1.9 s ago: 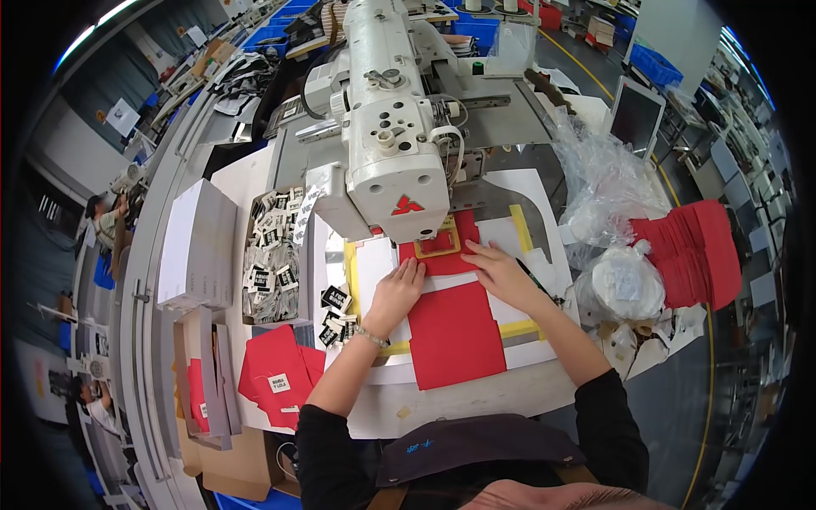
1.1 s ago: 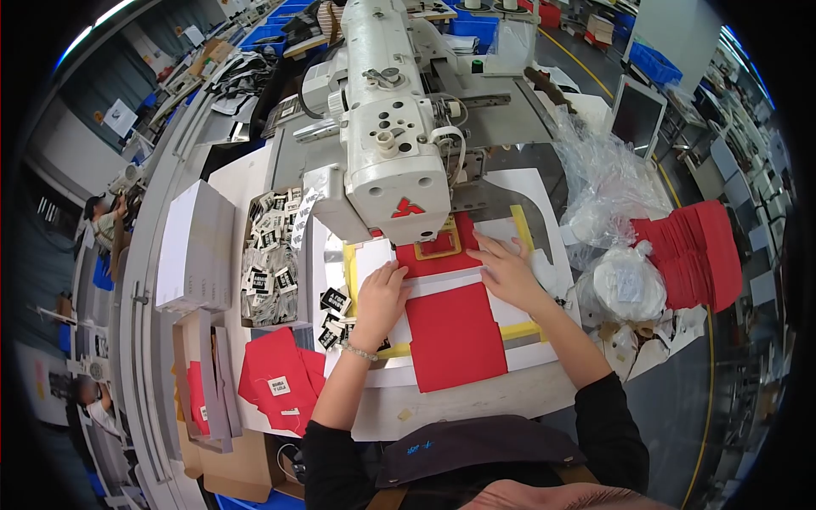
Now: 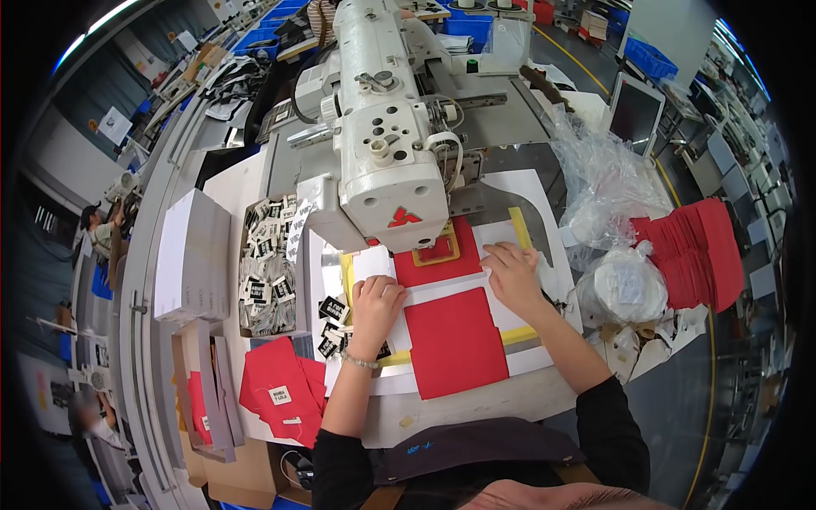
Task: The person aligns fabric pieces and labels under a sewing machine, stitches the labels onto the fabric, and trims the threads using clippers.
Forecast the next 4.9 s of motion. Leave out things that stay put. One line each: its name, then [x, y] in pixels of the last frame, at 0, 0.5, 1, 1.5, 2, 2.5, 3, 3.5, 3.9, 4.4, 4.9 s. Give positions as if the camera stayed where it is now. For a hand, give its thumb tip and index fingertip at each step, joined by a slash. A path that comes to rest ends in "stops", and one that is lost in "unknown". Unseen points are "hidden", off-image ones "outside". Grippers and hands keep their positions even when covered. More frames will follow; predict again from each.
small Bimba Y Lola label: [383, 349] [383, 349] [383, 349] [383, 349] [383, 349] [389, 347] [386, 340] [417, 316] [421, 305] [424, 294] [432, 293]
left hand: [404, 294]/[401, 291] [400, 295]/[396, 285] [401, 295]/[399, 286] [390, 306]/[391, 291] [345, 332]/[349, 321] [382, 355]/[394, 337] [387, 345]/[389, 340] [412, 316]/[400, 309] [412, 318]/[401, 298] [423, 308]/[414, 307] [425, 299]/[422, 289]
right hand: [494, 274]/[484, 267] [492, 277]/[480, 266] [491, 279]/[478, 266] [489, 280]/[477, 267] [488, 282]/[475, 268] [488, 282]/[476, 269] [488, 281]/[477, 269] [437, 333]/[431, 311] [439, 305]/[440, 302] [437, 300]/[442, 299] [442, 292]/[447, 290]

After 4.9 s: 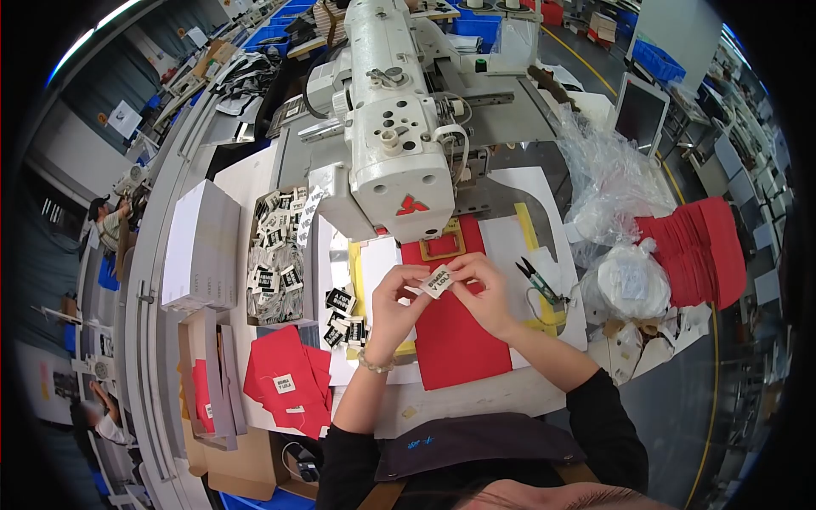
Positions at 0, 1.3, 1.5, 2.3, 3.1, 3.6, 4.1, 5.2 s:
small Bimba Y Lola label: [437, 282] [437, 244] stops
left hand: [431, 288]/[428, 278] [441, 278]/[439, 252] [447, 281]/[440, 251] [443, 277]/[424, 239] [441, 278]/[413, 240] stops
right hand: [447, 282]/[453, 280] [450, 255]/[447, 249] [455, 261]/[451, 253] [451, 269]/[443, 249] [452, 262]/[444, 250] stops

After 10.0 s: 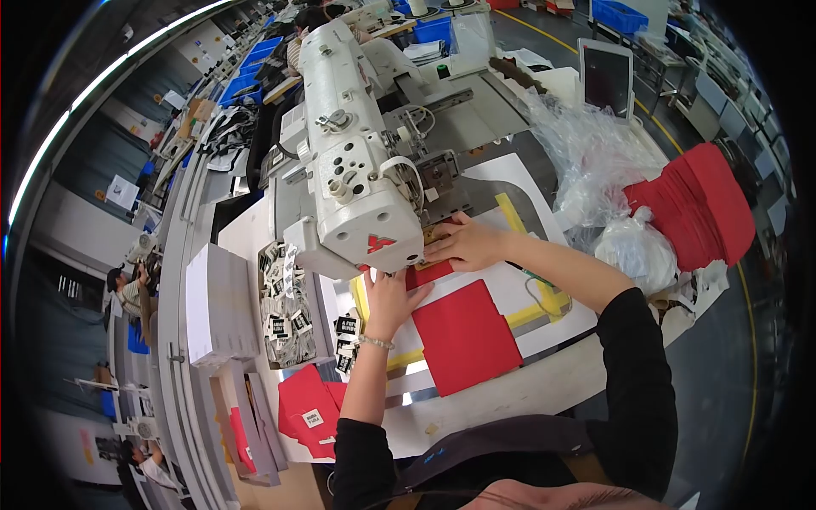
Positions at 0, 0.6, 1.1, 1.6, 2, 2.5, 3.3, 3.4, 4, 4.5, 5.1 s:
small Bimba Y Lola label: [426, 256] [419, 265] [419, 265] [415, 270] [415, 269] [417, 271] [418, 273] [418, 273] [418, 272] hidden hidden
left hand: [431, 285]/[403, 256] [424, 291]/[398, 265] [403, 299]/[384, 275] [406, 292]/[410, 281] [409, 288]/[421, 277] [413, 288]/[411, 280] [413, 288]/[419, 276] [413, 287]/[419, 276] [412, 289]/[420, 277] [404, 281]/[408, 273] [404, 281]/[413, 268]
right hand: [450, 265]/[429, 260] [459, 283]/[440, 273] [457, 271]/[445, 268] [459, 266]/[454, 266] [452, 278]/[437, 274] [450, 281]/[435, 276] [449, 282]/[434, 274] [449, 282]/[434, 274] [448, 284]/[433, 277] [451, 262]/[443, 256] [451, 262]/[445, 255]

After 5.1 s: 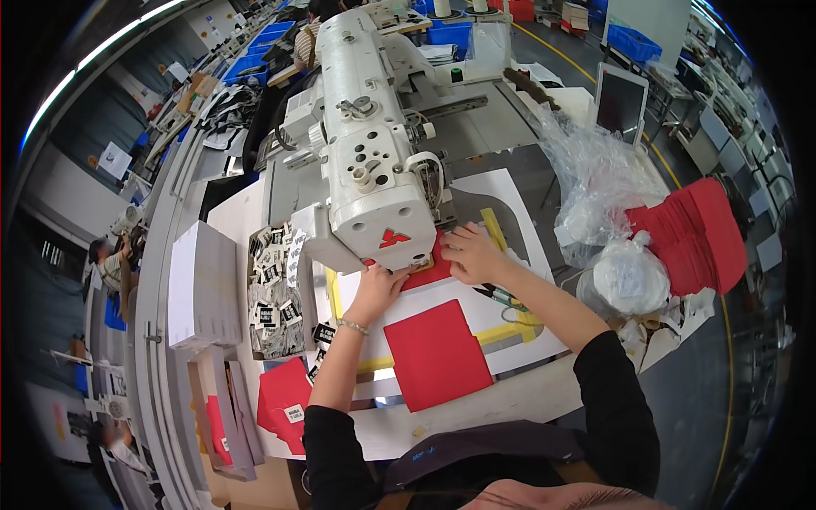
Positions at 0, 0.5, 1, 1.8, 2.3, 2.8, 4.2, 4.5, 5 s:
red fabric piece: [416, 265] [416, 265] [416, 265] [426, 271] [424, 285] [435, 326] [407, 356] stops
small Bimba Y Lola label: hidden [433, 264] [433, 264] [431, 263] [430, 281] [444, 331] [436, 352] stops
black and green thread clippers: [498, 295] [498, 295] [498, 295] [498, 295] [498, 295] [498, 295] [467, 290] [453, 300] [451, 296]
left hand: [402, 280]/[412, 268] [403, 300]/[396, 274] [409, 299]/[415, 289] [410, 292]/[411, 290] [396, 308]/[406, 302] [411, 372]/[412, 359] [446, 394]/[462, 384] stops
right hand: [453, 265]/[447, 258] [480, 269]/[478, 262] [471, 269]/[475, 266] [461, 286]/[464, 273] [467, 297]/[458, 289] [488, 350]/[478, 340] [471, 298]/[460, 277] [455, 302]/[443, 278] [456, 304]/[437, 280]

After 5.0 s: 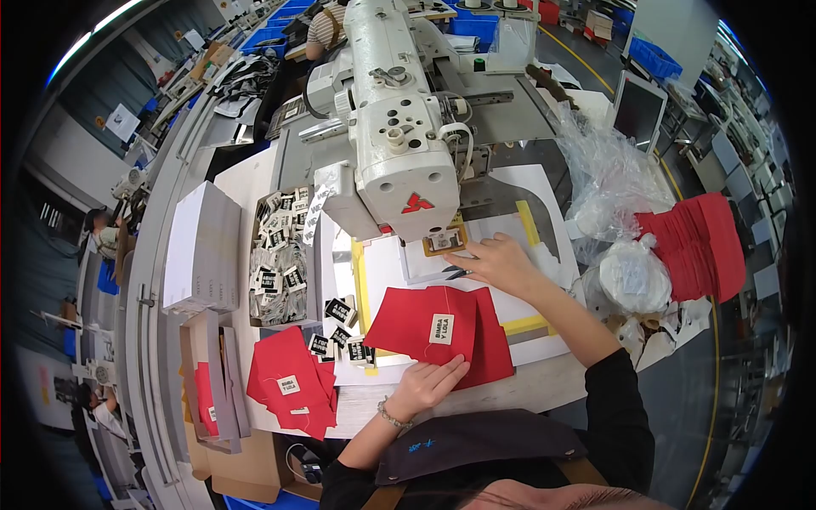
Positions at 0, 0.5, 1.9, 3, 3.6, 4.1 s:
black and green thread clippers: [465, 272] [463, 274] [545, 266] stops
left hand: [447, 374]/[465, 363] [446, 373]/[464, 363] [414, 357]/[414, 346] stops
right hand: [465, 283]/[450, 257] [461, 275]/[442, 266] [518, 292]/[512, 271] [471, 327]/[459, 326] [467, 327]/[455, 327] [475, 327]/[459, 326]

